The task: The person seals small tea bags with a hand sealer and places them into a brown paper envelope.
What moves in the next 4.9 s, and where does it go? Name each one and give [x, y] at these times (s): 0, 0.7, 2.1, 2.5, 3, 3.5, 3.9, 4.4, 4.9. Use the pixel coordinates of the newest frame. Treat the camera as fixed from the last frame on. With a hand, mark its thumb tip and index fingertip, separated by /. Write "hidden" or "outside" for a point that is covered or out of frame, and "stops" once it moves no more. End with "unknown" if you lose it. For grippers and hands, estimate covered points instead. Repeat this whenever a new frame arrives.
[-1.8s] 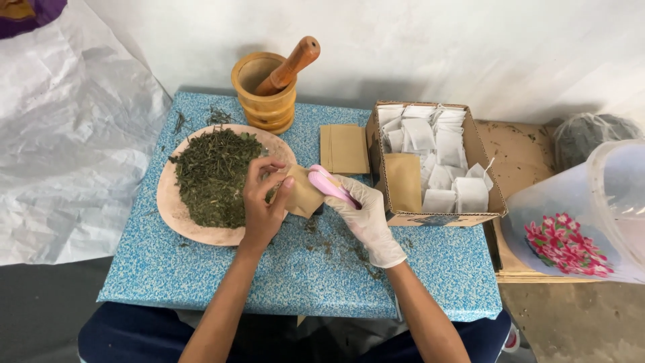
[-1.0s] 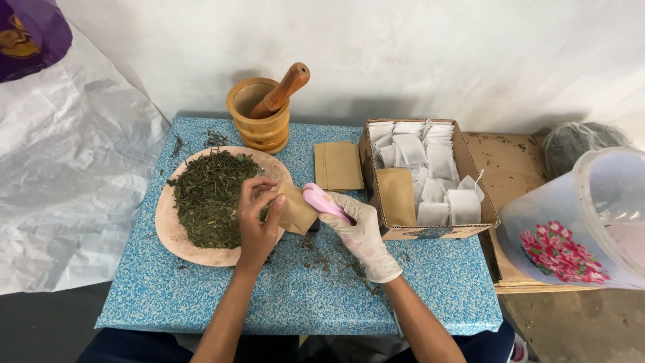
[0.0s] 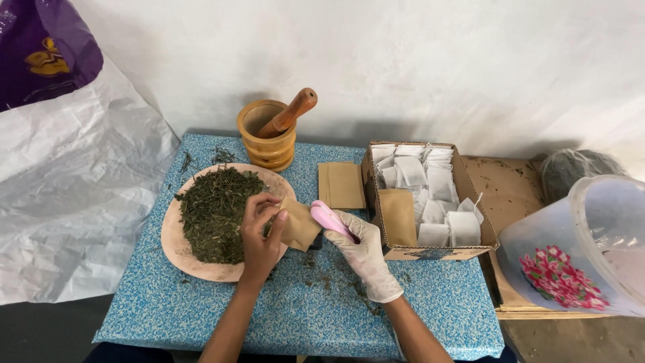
left hand: [284, 209]/[287, 218] [281, 208]/[285, 220] [277, 205]/[286, 218] [285, 210]/[290, 213] [298, 215]/[306, 216] [301, 218]/[307, 217] [296, 216]/[296, 221] stops
right hand: [314, 232]/[321, 212] [316, 233]/[323, 214] [323, 227]/[332, 205] [311, 228]/[322, 202] [301, 234]/[311, 208] [310, 236]/[318, 215] stops

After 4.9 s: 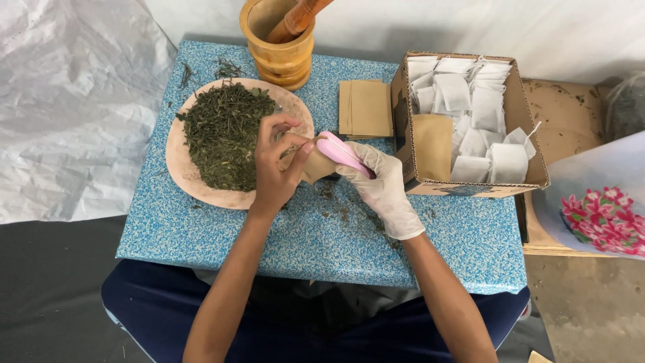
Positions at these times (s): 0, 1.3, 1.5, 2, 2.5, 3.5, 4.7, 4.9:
small brown paper envelope: [315, 163] [311, 159] [312, 159] [310, 156] [308, 154] [301, 152] [301, 147] [314, 158]
pink hand sealer: [340, 152] [341, 152] [342, 154] [343, 152] [343, 151] [345, 152] [353, 149] [346, 151]
left hand: [311, 140]/[311, 149] [303, 136]/[299, 146] [302, 136]/[299, 147] [300, 134]/[297, 146] [297, 134]/[295, 145] [289, 130]/[286, 139] [282, 130]/[290, 135] [302, 140]/[305, 144]
right hand: [332, 167]/[342, 146] [334, 166]/[345, 146] [336, 166]/[345, 146] [336, 166]/[346, 145] [335, 167]/[345, 146] [336, 167]/[346, 147] [337, 166]/[353, 136] [332, 171]/[349, 139]

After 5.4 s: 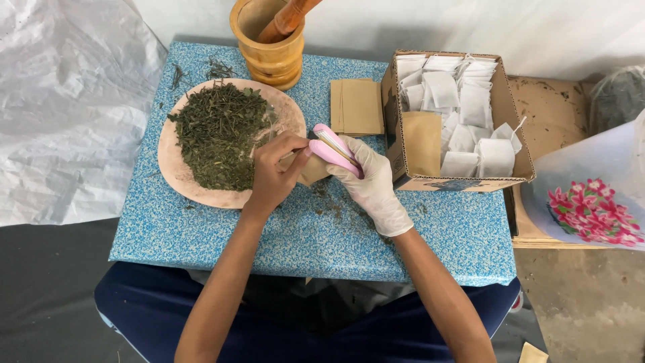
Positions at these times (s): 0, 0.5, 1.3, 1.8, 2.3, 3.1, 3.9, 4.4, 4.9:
small brown paper envelope: [311, 166] [310, 166] [310, 164] [310, 161] [309, 161] [303, 159] [299, 156] [296, 154] [292, 153]
left hand: [311, 144]/[317, 148] [307, 142]/[313, 145] [309, 144]/[309, 147] [305, 141]/[307, 146] [302, 140]/[304, 147] [299, 138]/[299, 145] [293, 134]/[294, 143] [289, 133]/[289, 144] [286, 131]/[285, 143]

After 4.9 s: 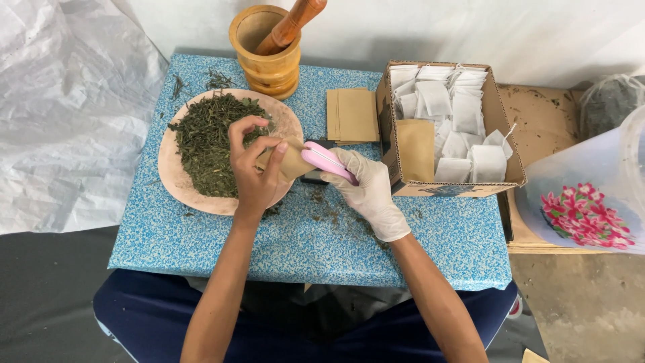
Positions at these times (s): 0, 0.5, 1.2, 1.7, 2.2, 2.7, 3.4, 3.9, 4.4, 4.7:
small brown paper envelope: [290, 160] [286, 158] [281, 155] [278, 152] [264, 141] [313, 165] [307, 170] [311, 174] [308, 171] [311, 178]
pink hand sealer: [326, 160] [326, 161] [327, 161] [327, 160] [341, 153] [332, 157] [328, 159] [332, 159] [332, 154] [336, 155]
left hand: [284, 140]/[283, 151] [279, 138]/[279, 148] [273, 135]/[274, 144] [266, 134]/[268, 144] [241, 131]/[250, 136] [305, 154]/[303, 151] [307, 156]/[305, 157] [308, 153]/[304, 154] [311, 153]/[309, 160] [308, 153]/[315, 160]
right hand: [319, 173]/[327, 154] [319, 174]/[327, 154] [320, 174]/[327, 154] [322, 174]/[329, 156] [326, 170]/[341, 138] [306, 171]/[317, 142] [314, 173]/[323, 147] [318, 171]/[327, 147] [314, 170]/[325, 145] [323, 171]/[331, 151]

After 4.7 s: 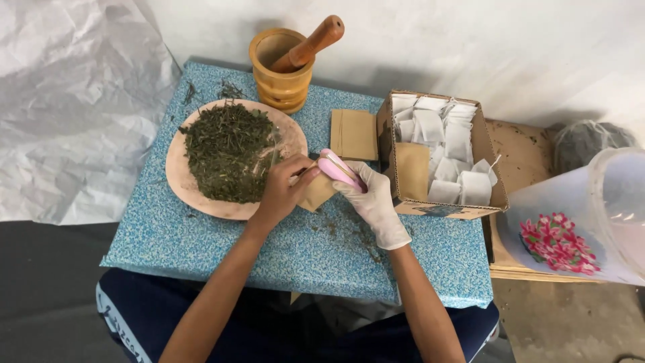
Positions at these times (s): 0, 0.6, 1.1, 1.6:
left hand: [317, 165]/[322, 173] [315, 162]/[317, 171] [310, 162]/[306, 170] [309, 161]/[304, 168]

